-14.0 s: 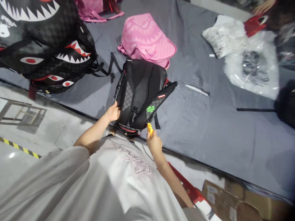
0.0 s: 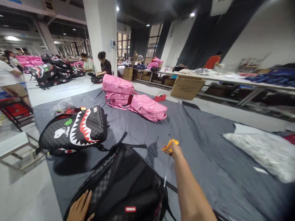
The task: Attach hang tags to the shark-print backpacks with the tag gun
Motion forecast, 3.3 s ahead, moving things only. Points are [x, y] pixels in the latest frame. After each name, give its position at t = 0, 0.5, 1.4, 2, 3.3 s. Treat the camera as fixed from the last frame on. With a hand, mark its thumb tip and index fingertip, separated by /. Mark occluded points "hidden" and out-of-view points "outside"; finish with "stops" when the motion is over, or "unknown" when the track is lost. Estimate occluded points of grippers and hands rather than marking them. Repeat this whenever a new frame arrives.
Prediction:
orange gun tool with hose: [171, 145] outside outside [8, 122] [71, 68]
black checkered shark backpack: [120, 187] outside outside outside outside
left hand: [90, 208]/[91, 194] [75, 219]/[84, 220] outside [2, 169]/[19, 167] [1, 140]/[7, 146]
right hand: [171, 140]/[167, 141] outside outside/[111, 220] outside/[14, 129] [76, 71]/[63, 66]

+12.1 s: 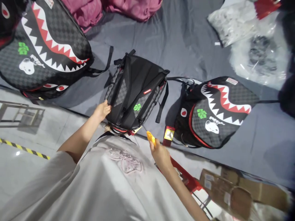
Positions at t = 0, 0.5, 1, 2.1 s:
orange gun tool with hose: [151, 138] [149, 132] [148, 127] [131, 141]
black checkered shark backpack: [136, 93] [139, 91] [141, 89] [137, 89]
left hand: [107, 100]/[111, 103] [112, 97]/[123, 104] [112, 94]/[125, 102] [129, 121]/[140, 111]
right hand: [151, 142]/[152, 143] [144, 134]/[147, 135] [146, 132]/[147, 132] [129, 144]/[131, 145]

